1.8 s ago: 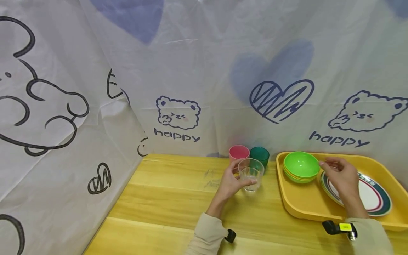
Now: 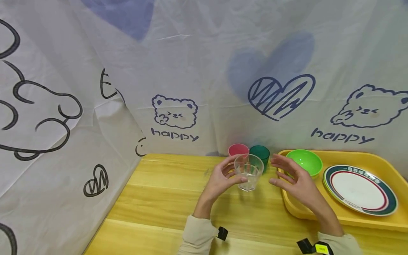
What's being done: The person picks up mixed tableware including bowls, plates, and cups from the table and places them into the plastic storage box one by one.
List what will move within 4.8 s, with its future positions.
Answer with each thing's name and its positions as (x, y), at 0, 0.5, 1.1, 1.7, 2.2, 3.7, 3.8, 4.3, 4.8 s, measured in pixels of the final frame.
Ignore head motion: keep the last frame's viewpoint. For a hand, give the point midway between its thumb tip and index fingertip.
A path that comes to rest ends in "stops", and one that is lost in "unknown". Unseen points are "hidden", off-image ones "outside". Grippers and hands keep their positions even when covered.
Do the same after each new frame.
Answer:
clear plastic cup: (249, 171) (252, 174) (259, 175) (298, 177) (323, 180) (311, 194) (311, 193) (311, 194) (309, 198)
pink plastic cup: (238, 150) (238, 150) (238, 150) (239, 158) (238, 158) (238, 159) (238, 157) (242, 154) (247, 154)
left hand: (241, 165) (243, 167) (249, 168) (233, 153) (235, 151) (232, 151) (232, 150) (237, 146) (241, 145)
right hand: (267, 165) (255, 170) (257, 170) (292, 162) (313, 168) (302, 184) (302, 185) (306, 181) (308, 168)

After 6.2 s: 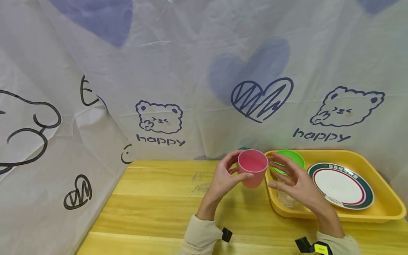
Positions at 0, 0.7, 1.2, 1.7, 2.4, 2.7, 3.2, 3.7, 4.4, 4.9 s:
pink plastic cup: (252, 168) (262, 172) (277, 170) (308, 168) (306, 175) (302, 179) (301, 181) (298, 184) stops
translucent dark green cup: (244, 149) (244, 149) (244, 149) (244, 149) (257, 161) (253, 162) (247, 162) (233, 167) (220, 175) (225, 182)
left hand: (245, 160) (253, 163) (247, 157) (242, 150) (243, 155) (240, 153) (233, 152) (223, 156) (214, 159) (217, 165)
right hand: (266, 165) (263, 167) (273, 163) (298, 159) (295, 167) (291, 172) (292, 173) (297, 163) (271, 166) (251, 167)

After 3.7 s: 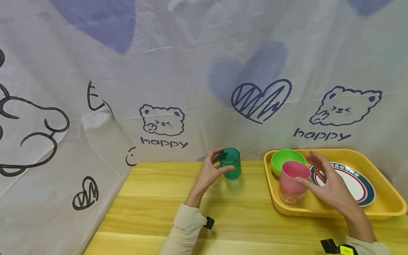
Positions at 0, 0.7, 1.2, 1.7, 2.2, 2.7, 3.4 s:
translucent dark green cup: (230, 163) (219, 168) (223, 174) (225, 178) (225, 182) (226, 182) (282, 161)
left hand: (225, 156) (216, 159) (219, 165) (220, 168) (221, 170) (221, 170) (200, 168)
right hand: (297, 162) (271, 165) (252, 167) (238, 168) (228, 172) (231, 169) (283, 149)

